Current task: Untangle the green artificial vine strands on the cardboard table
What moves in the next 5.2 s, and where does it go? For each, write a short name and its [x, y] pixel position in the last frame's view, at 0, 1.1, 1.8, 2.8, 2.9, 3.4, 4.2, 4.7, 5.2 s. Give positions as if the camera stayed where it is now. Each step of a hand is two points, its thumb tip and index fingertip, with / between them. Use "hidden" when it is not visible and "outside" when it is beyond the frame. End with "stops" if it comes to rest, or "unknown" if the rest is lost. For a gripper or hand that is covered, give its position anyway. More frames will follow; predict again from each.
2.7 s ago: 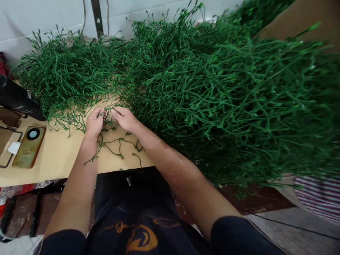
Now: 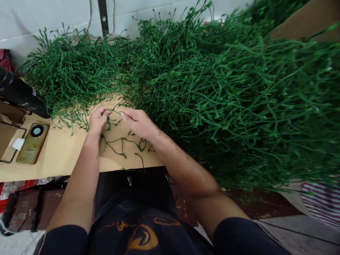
small tangle of green vine strands: [109, 120] [107, 119] [105, 118] [114, 114] [115, 114] [112, 113] [111, 115] stops
left hand: [108, 112]/[110, 111] [104, 104]/[102, 108] [100, 102]/[100, 108] [113, 114]/[115, 115] [113, 115]/[116, 116] [108, 111]/[111, 110] [107, 110]/[109, 111] [115, 110]/[112, 115] [113, 110]/[113, 114]

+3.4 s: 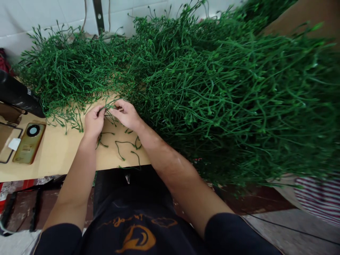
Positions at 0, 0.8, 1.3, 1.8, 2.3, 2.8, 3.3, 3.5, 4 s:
small tangle of green vine strands: [107, 112] [107, 114] [108, 114] [107, 115] [107, 117] [103, 119] [104, 116] [106, 115] [106, 113]
single green vine strand: hidden hidden hidden hidden [110, 109] [102, 123] hidden hidden hidden
left hand: [104, 110]/[107, 109] [103, 109]/[105, 110] [110, 109]/[108, 113] [109, 109]/[109, 113] [107, 108]/[107, 113] [99, 103]/[100, 110] [102, 100]/[107, 109] [106, 102]/[108, 109] [106, 98]/[109, 103]
right hand: [109, 110]/[114, 112] [107, 109]/[115, 116] [110, 111]/[112, 114] [112, 111]/[111, 115] [112, 113]/[114, 120] [115, 126]/[122, 137] [153, 91]/[154, 75] [110, 111]/[111, 108] [113, 101]/[118, 107]

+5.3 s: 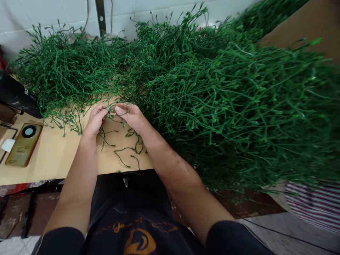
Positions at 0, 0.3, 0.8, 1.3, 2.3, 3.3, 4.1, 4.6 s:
small tangle of green vine strands: [110, 112] [112, 112] [114, 113] [116, 114] [110, 118] [117, 116] [115, 117] [119, 118]
left hand: [109, 109]/[106, 111] [110, 109]/[107, 111] [117, 109]/[112, 110] [117, 106]/[113, 115] [114, 107]/[110, 115] [119, 112]/[117, 114] [119, 107]/[115, 116] [120, 108]/[116, 118]
right hand: [113, 108]/[115, 110] [113, 108]/[114, 114] [109, 109]/[115, 107] [114, 108]/[123, 117] [114, 114]/[121, 124] [123, 111]/[124, 117] [120, 113]/[121, 121] [115, 120]/[117, 118]

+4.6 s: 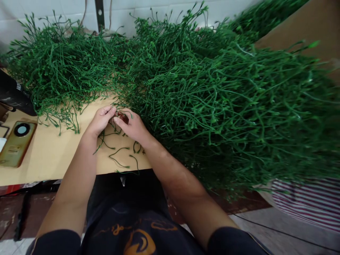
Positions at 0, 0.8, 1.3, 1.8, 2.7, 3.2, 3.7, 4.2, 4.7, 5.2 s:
small tangle of green vine strands: [117, 117] [107, 117] [109, 118] [111, 121] [115, 115] [106, 119] [106, 115] [107, 115] [98, 112] [85, 116]
left hand: [119, 106]/[114, 117] [106, 98]/[107, 107] [112, 103]/[112, 111] [118, 108]/[116, 114] [118, 104]/[115, 113] [105, 100]/[105, 107] [102, 98]/[104, 104] [100, 97]/[105, 103] [82, 96]/[91, 98] [70, 97]/[77, 101]
right hand: [113, 119]/[115, 116] [107, 138]/[113, 146] [138, 112]/[134, 120] [198, 80]/[192, 65] [118, 105]/[118, 108] [154, 113]/[147, 120] unknown

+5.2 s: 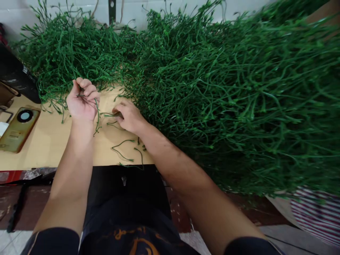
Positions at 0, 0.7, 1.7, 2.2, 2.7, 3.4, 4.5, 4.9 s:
small tangle of green vine strands: [89, 101] [64, 131] [35, 162] hidden hidden hidden hidden hidden
small bunch of green vine strands: [58, 108] [58, 108] [58, 108] [58, 108] [70, 109] [65, 106] [96, 108] [102, 101]
curved green vine strand: [121, 147] [121, 147] [121, 147] [121, 147] [121, 147] [123, 147] [145, 152] [145, 152]
left hand: [75, 80]/[82, 83] [47, 100]/[61, 135] [28, 164]/[35, 167] [34, 170]/[37, 171] [75, 113]/[77, 111] [53, 98]/[60, 97] [95, 94]/[97, 93] [100, 97]/[101, 99]
right hand: [116, 117]/[113, 114] [118, 112]/[116, 112] [119, 115]/[119, 115] [119, 114]/[118, 114] [108, 120]/[112, 113] [117, 145]/[118, 130] [106, 110]/[106, 94] [108, 95]/[107, 87]

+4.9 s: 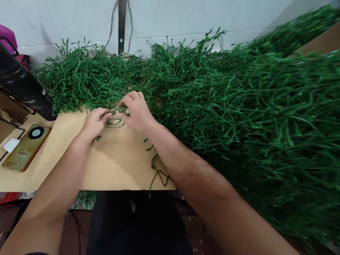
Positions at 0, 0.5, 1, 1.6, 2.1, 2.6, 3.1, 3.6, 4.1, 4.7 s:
small bunch of green vine strands: [113, 119] [106, 118] [110, 121] [106, 119] [109, 120] [96, 120] [104, 122] [108, 122] stops
single green vine strand: hidden hidden hidden hidden [114, 116] [99, 119] [164, 30] hidden hidden hidden
left hand: [111, 115]/[111, 117] [105, 110]/[103, 107] [112, 114]/[108, 115] [102, 113]/[101, 117] [107, 115]/[104, 120] [95, 110]/[94, 115] [103, 112]/[101, 119] [112, 116]/[107, 122] [114, 114]/[108, 122] [103, 104]/[105, 114]
right hand: [119, 114]/[119, 107] [118, 113]/[122, 103] [118, 108]/[126, 111] [118, 111]/[120, 114] [118, 115]/[121, 121] [113, 119]/[121, 126] [165, 76]/[162, 68] [115, 116]/[113, 99] [117, 115]/[116, 118] [120, 112]/[123, 117]

